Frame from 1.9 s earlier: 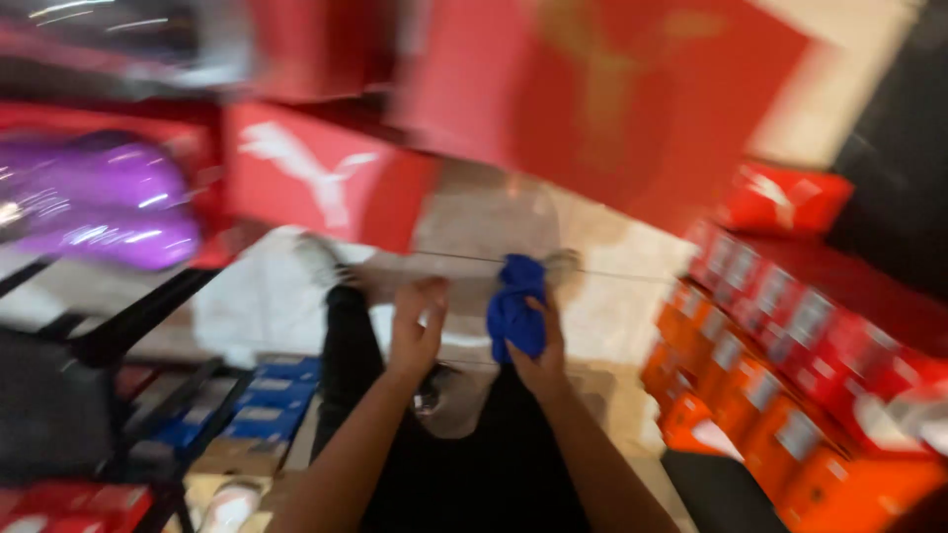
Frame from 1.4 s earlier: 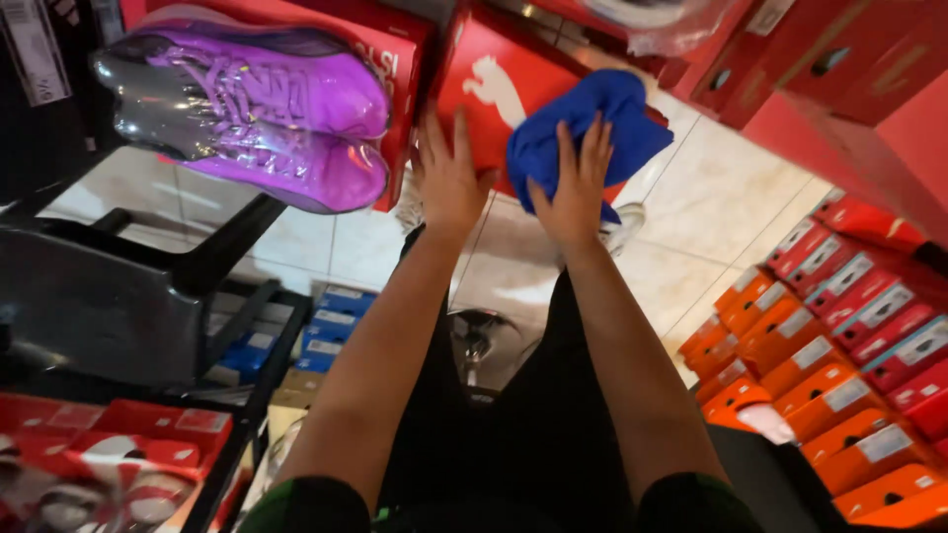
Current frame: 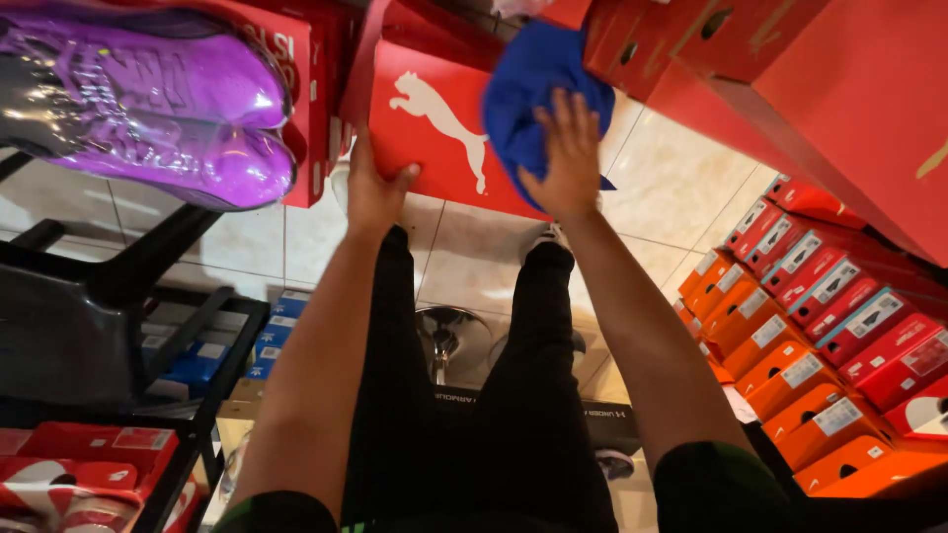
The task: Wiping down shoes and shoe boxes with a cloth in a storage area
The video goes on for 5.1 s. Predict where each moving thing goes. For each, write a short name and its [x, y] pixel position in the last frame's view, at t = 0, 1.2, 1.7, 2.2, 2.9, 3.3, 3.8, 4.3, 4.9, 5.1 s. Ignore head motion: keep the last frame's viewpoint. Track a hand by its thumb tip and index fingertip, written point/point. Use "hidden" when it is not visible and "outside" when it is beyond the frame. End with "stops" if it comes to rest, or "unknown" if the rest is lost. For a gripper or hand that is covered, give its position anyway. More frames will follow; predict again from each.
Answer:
blue cloth: [542, 101] [545, 212] [396, 215] [369, 204] [392, 171] [301, 128] [429, 109] [576, 134] [552, 143] [487, 211]
red Puma shoe box: [459, 130] [470, 132] [464, 132] [462, 138] [473, 161] [493, 140] [481, 151] [446, 101] [452, 103] [443, 116]
left hand: [416, 168]/[361, 120] [411, 161]/[357, 107] [399, 171]/[347, 130] [350, 197]/[322, 176] [341, 158]/[346, 158] [289, 187]/[282, 195] [401, 147]/[354, 131] [578, 139]/[561, 89] [569, 160]/[572, 133] [460, 207]/[466, 192]
right hand: [518, 164]/[534, 107] [549, 216]/[533, 216] [400, 177]/[396, 177] [466, 211]/[497, 159] [502, 212]/[525, 157] [608, 241]/[640, 191] [642, 141]/[668, 116] [641, 147]/[663, 121] [636, 148]/[660, 123] [595, 180]/[619, 160]

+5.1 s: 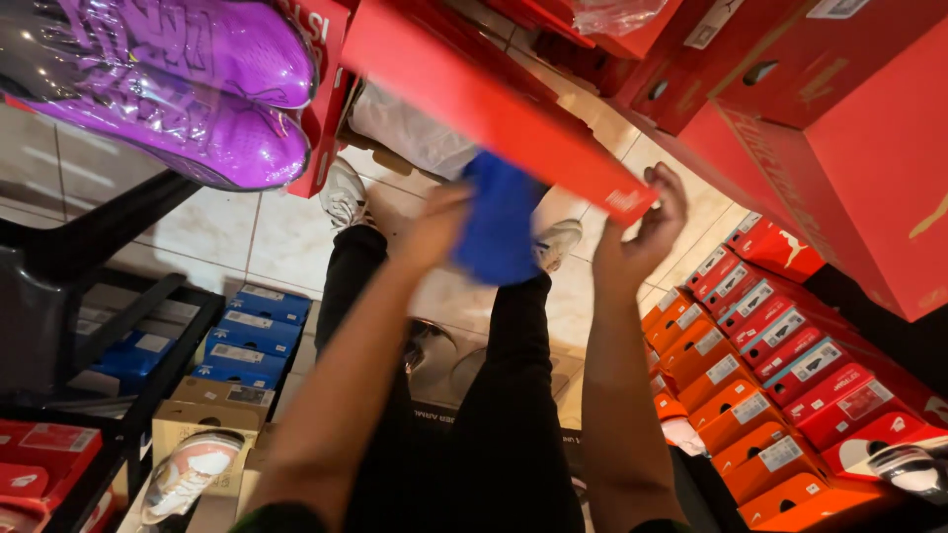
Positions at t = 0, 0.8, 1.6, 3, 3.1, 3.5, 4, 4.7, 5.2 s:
blue cloth: [498, 219] [427, 181] [579, 345] [761, 235] [786, 247] [781, 260] [807, 304] [606, 266] [553, 154]
red Puma shoe box: [481, 116] [477, 127] [650, 330] [831, 242] [830, 245] [834, 255] stops
red Puma shoe box: [446, 67] [446, 67] [446, 67] [446, 67] [446, 67] [446, 67] [446, 67] [446, 67] [494, 97]
left hand: [471, 212]/[479, 198] [398, 164]/[397, 172] [609, 329]/[588, 259] [763, 232]/[775, 200] [776, 239]/[789, 210] [792, 251]/[780, 218] [810, 287]/[778, 280] [487, 188]/[466, 164] [453, 100]/[397, 54]
right hand: [626, 199]/[655, 182] [524, 183]/[547, 167] [675, 362]/[686, 327] [792, 255]/[786, 265] [790, 254]/[787, 264] [785, 260]/[777, 267] [827, 306]/[823, 303] [627, 249]/[635, 225] [564, 152]/[574, 142]

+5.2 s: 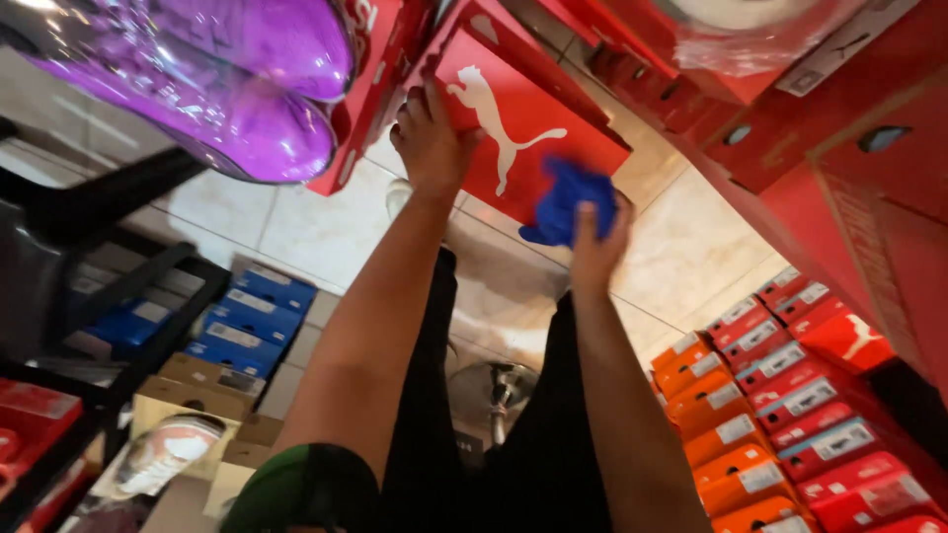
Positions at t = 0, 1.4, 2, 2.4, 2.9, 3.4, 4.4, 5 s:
blue cloth: [570, 204] [599, 136] [503, 261] [456, 235] [426, 175] [394, 186] [407, 188] [434, 184]
red Puma shoe box: [518, 130] [503, 148] [516, 154] [489, 158] [484, 154] [489, 148] [481, 170] [493, 170]
left hand: [474, 130]/[422, 77] [431, 125]/[427, 95] [443, 129]/[428, 98] [457, 250]/[445, 220] [391, 153]/[408, 146] [427, 190]/[406, 187] [377, 178]/[380, 167] [417, 189]/[406, 182]
right hand: [582, 205]/[595, 195] [605, 145]/[609, 149] [529, 246]/[505, 236] [463, 238]/[444, 248] [506, 194]/[544, 116] [506, 186]/[547, 106] [502, 194]/[534, 123] [593, 241]/[614, 162]

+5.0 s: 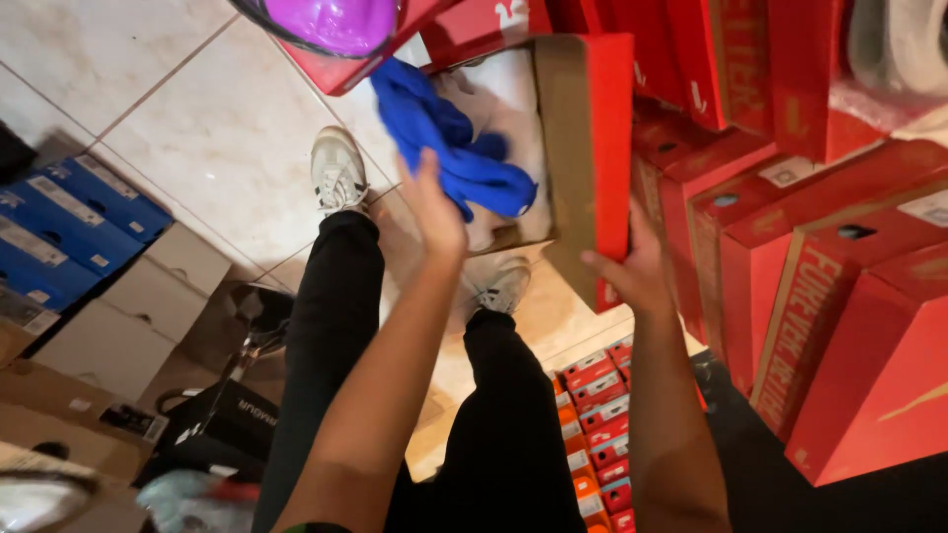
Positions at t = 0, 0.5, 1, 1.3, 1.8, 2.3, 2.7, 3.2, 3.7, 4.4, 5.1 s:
blue cloth: [447, 145] [564, 188] [569, 159] [405, 264] [422, 227] [401, 207] [424, 164] [441, 289] [594, 474] [663, 414] [640, 413]
red Puma shoe box: [518, 155] [513, 152] [508, 140] [507, 148] [495, 141] [503, 115] [502, 132] [551, 267] [683, 467] [719, 413] [693, 423]
left hand: [434, 141]/[410, 131] [573, 234]/[586, 222] [572, 214]/[579, 204] [409, 217]/[411, 230] [432, 201]/[433, 187] [401, 176]/[406, 147] [436, 111]/[400, 97] [481, 248]/[451, 222] [647, 482]/[625, 405] [687, 412]/[688, 385] [667, 419]/[665, 392]
right hand: [577, 257]/[618, 194] [594, 247]/[616, 171] [595, 238]/[618, 164] [582, 243]/[614, 165] [581, 243]/[609, 172] [476, 227]/[481, 171] [547, 205]/[556, 203] [593, 305]/[589, 295] [716, 503]/[700, 477] [688, 430]/[711, 433] [664, 413]/[676, 427]

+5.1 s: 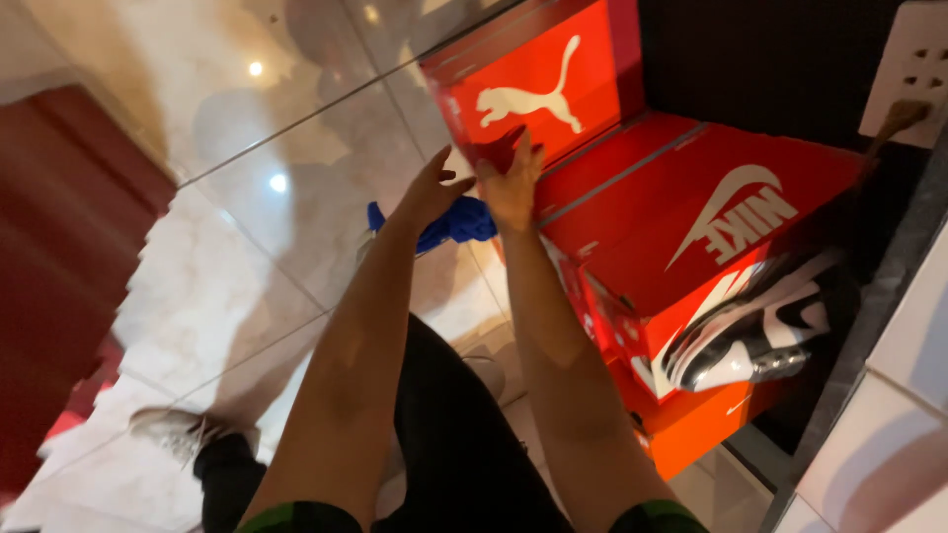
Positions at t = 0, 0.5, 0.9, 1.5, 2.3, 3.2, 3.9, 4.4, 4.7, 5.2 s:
blue cloth: [449, 225] [234, 463] outside outside outside outside [35, 526] [34, 453] [29, 415] [80, 461]
left hand: [476, 177]/[451, 144] [178, 433]/[210, 404] [68, 532]/[91, 507] outside outside outside outside [5, 467]/[11, 456] outside [41, 459]/[34, 442]
right hand: [480, 163]/[528, 130] [214, 529]/[243, 426] outside outside outside outside outside outside [3, 424]/outside outside

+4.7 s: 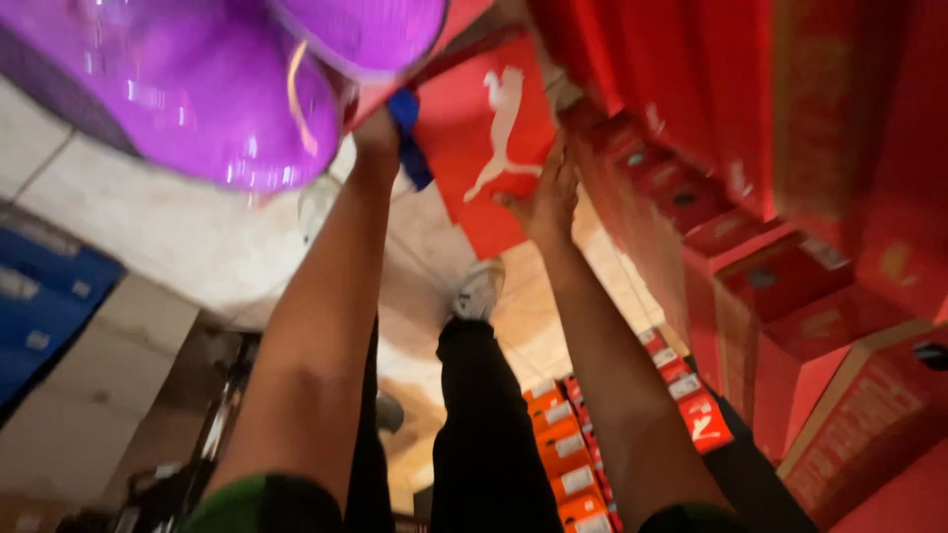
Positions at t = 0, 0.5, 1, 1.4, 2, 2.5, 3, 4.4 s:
blue cloth: [409, 136] [450, 256] [524, 163] [557, 206] [534, 260] [352, 207] [387, 171] [617, 481]
red Puma shoe box: [492, 145] [485, 152] [499, 152] [511, 161] [531, 160] [479, 142] [481, 172] [748, 513]
left hand: [387, 91]/[399, 93] [441, 216]/[442, 194] [534, 161]/[530, 133] [595, 238]/[587, 222] [553, 264]/[550, 252] [407, 167]/[363, 129] [398, 103]/[400, 90] [664, 490]/[645, 432]
right hand: [495, 195]/[563, 129] [491, 201]/[555, 127] [555, 278]/[565, 209] [577, 278]/[585, 228] [569, 284]/[594, 227] [444, 241]/[479, 196] [542, 221]/[518, 204] outside

